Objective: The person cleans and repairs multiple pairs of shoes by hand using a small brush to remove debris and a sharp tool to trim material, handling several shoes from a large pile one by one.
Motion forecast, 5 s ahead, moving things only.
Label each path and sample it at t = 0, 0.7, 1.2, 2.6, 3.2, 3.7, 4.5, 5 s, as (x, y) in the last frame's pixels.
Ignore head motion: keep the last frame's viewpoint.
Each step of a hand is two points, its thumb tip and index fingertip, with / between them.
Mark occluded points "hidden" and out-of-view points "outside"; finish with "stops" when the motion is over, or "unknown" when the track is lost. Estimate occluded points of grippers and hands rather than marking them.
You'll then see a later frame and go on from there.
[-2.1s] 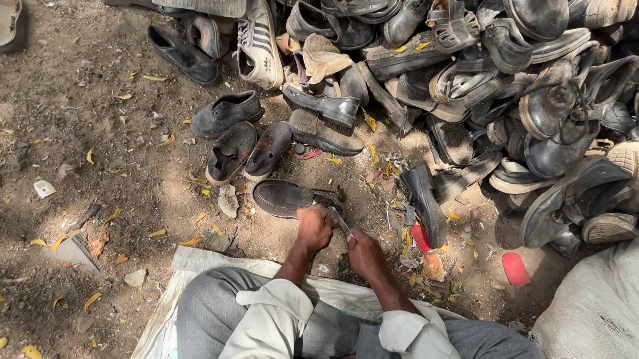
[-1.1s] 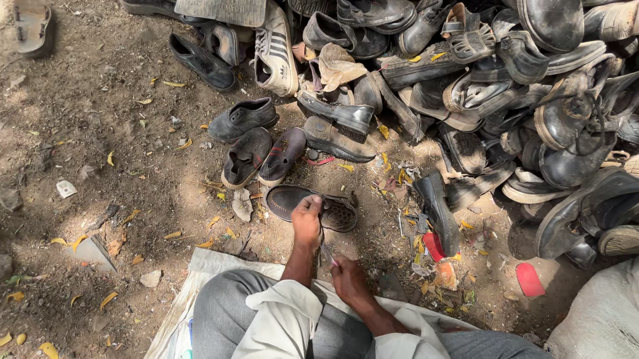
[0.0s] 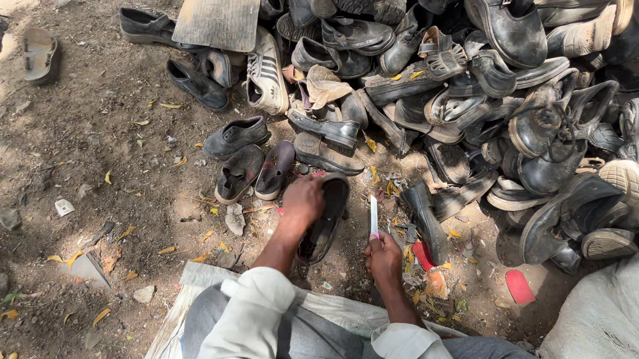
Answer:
knife with pink handle: (374, 219) (379, 215) (363, 199) (352, 190) (346, 189) (336, 199) (369, 192) (390, 222)
left hand: (320, 189)/(321, 182) (303, 218)/(303, 221) (334, 240)/(308, 211) (334, 238)/(312, 211) (334, 238)/(312, 215) (334, 237)/(313, 216) (336, 237)/(305, 205) (310, 218)/(319, 217)
right hand: (371, 236)/(368, 235) (375, 231)/(372, 229) (365, 214)/(368, 201) (355, 209)/(358, 198) (349, 204)/(350, 193) (340, 212)/(340, 200) (365, 204)/(374, 189) (389, 233)/(396, 221)

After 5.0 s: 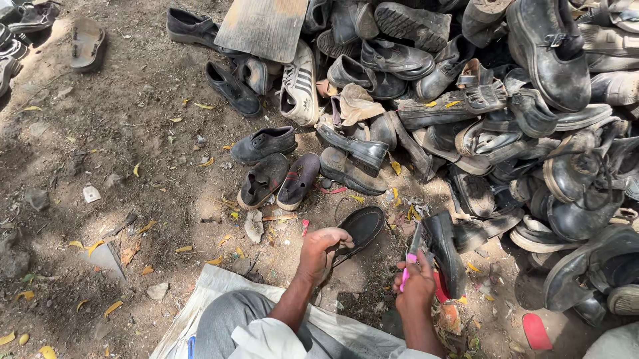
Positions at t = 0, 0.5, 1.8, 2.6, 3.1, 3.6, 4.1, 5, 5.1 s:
knife with pink handle: (412, 250) (400, 238) (366, 238) (350, 228) (350, 263) (354, 233) (344, 268) (353, 235) (354, 236)
dark brown stitched shoe sole: (353, 234) (358, 231) (337, 244) (338, 246) (339, 244) (339, 246) (339, 243) (345, 243) (345, 243)
left hand: (335, 238)/(345, 238) (349, 245)/(326, 227) (356, 209)/(350, 189) (358, 210)/(350, 195) (362, 211)/(356, 198) (359, 209)/(354, 196) (360, 206)/(355, 192) stops
right hand: (411, 262)/(418, 250) (395, 252)/(401, 241) (375, 244)/(377, 251) (359, 234)/(360, 241) (361, 267)/(364, 278) (363, 241)/(364, 247) (361, 273)/(359, 282) (365, 240)/(370, 245) (366, 242)/(371, 248)

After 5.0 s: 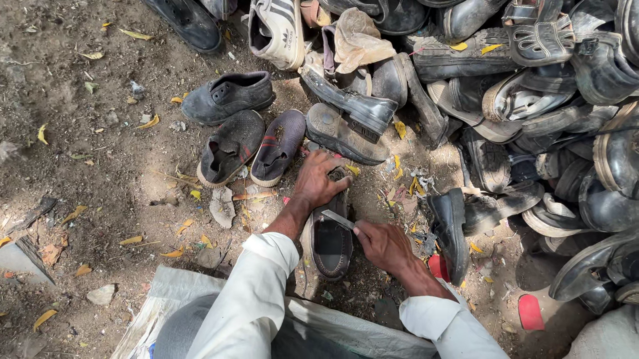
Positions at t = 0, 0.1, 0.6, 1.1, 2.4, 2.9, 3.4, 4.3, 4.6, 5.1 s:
knife with pink handle: (341, 221) (342, 223) (335, 300) (350, 227) (385, 257) (380, 240) (448, 262) (379, 248) (411, 242) (399, 234)
dark brown stitched shoe sole: (332, 229) (331, 229) (333, 226) (339, 224) (328, 261) (350, 273) (285, 257) (353, 284) (303, 245) (75, 166)
left hand: (351, 183)/(343, 164) (350, 184)/(342, 164) (348, 175)/(340, 158) (351, 175)/(342, 157) (306, 229)/(292, 220) (344, 282)/(355, 261) (229, 245)/(227, 241) (327, 291)/(313, 276) (264, 261)/(248, 255) outside
right hand: (357, 229)/(362, 232) (357, 231)/(362, 235) (347, 307)/(356, 311) (367, 235)/(372, 237) (386, 268)/(384, 261) (384, 264)/(387, 245) (445, 293)/(442, 273) (375, 269)/(380, 266) (404, 259)/(408, 255) (391, 255)/(395, 248)

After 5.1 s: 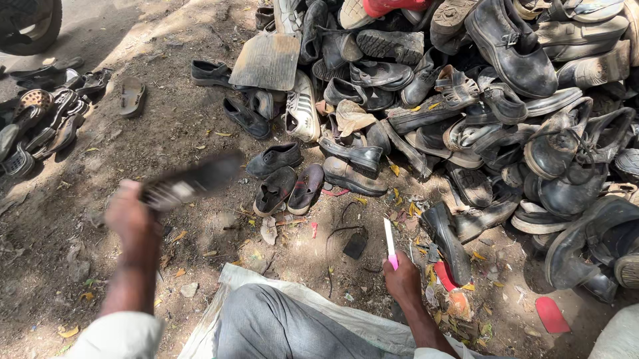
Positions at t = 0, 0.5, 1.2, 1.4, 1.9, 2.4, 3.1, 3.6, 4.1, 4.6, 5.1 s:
knife with pink handle: (390, 244) (399, 266) (395, 248) (392, 259) (397, 291) (371, 278) (366, 269) (359, 269) (352, 256) (354, 268) (354, 269)
dusty black lace-up shoe: (351, 155) (351, 155) (322, 206) (329, 208) (328, 221) (328, 221) (350, 240) stops
left hand: (137, 185)/(147, 193) (347, 202)/(339, 185) (307, 255)/(320, 235) (315, 257)/(318, 241) (347, 254)/(343, 248) (112, 343)/(102, 339) (331, 262)/(332, 245) (337, 258)/(339, 249) (341, 254)/(339, 252) stops
right hand: (386, 261)/(390, 257) (412, 288)/(409, 265) (404, 269)/(405, 252) (399, 278)/(400, 259) (400, 309)/(403, 291) (376, 292)/(379, 278) (372, 287)/(375, 279) (363, 282)/(366, 273) (357, 268)/(358, 258) (357, 283)/(361, 274) (356, 279)/(349, 280)

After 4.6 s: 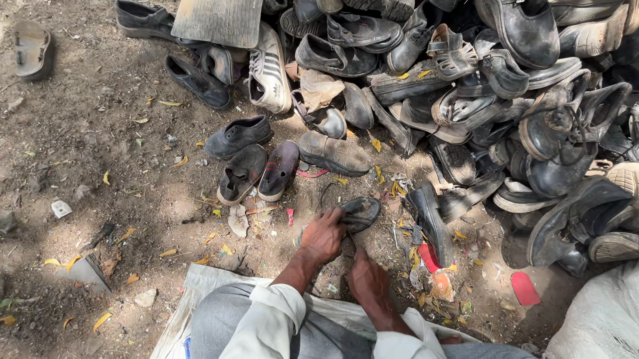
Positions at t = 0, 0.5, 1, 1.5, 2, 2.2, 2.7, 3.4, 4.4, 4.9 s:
knife with pink handle: (353, 245) (351, 245) (344, 251) (337, 257) (336, 257) (341, 253) (343, 247) (332, 265) (328, 268) (356, 268)
dusty black lace-up shoe: (347, 217) (346, 214) (346, 215) (345, 214) (344, 208) (349, 207) (342, 199) (338, 199) (344, 202) (314, 218)
left hand: (343, 235)/(345, 231) (346, 235)/(341, 232) (343, 229)/(344, 229) (342, 225)/(342, 222) (343, 221)/(342, 213) (335, 241)/(331, 232) (346, 235)/(339, 237) (349, 231)/(341, 234) (356, 231)/(356, 232) (352, 259)/(353, 251)
right hand: (358, 261)/(360, 251) (354, 255)/(347, 257) (345, 260)/(340, 256) (334, 261)/(332, 265) (336, 257)/(332, 262) (341, 254)/(337, 259) (341, 254)/(338, 254) (329, 275)/(330, 272) (324, 278)/(324, 275) (355, 270)/(353, 274)

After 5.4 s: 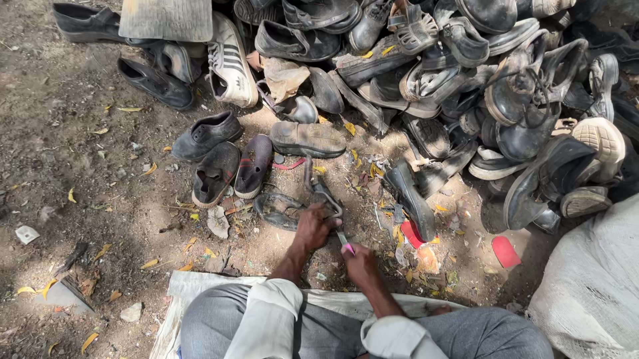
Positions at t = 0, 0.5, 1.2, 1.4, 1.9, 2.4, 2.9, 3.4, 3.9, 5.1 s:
knife with pink handle: (344, 242) (339, 257) (328, 257) (329, 251) (327, 233) (325, 245) (324, 250) (326, 257) (330, 229) (332, 258)
dusty black lace-up shoe: (296, 211) (296, 216) (292, 217) (294, 216) (301, 224) (303, 230) (303, 230) (304, 224) (317, 207) (319, 195)
left hand: (341, 224)/(336, 224) (339, 221)/(335, 216) (337, 226)/(329, 216) (318, 228)/(317, 222) (323, 224)/(317, 224) (320, 218)/(316, 217) (321, 218)/(316, 217) (321, 211)/(315, 204) (323, 230)/(318, 226) (324, 213)/(319, 213)
right hand: (346, 253)/(346, 257) (336, 263)/(337, 261) (325, 263)/(326, 266) (330, 263)/(332, 262) (327, 240)/(330, 241) (324, 251)/(326, 252) (325, 257)/(326, 252) (328, 265)/(330, 265) (334, 240)/(335, 242) (330, 266)/(332, 274)

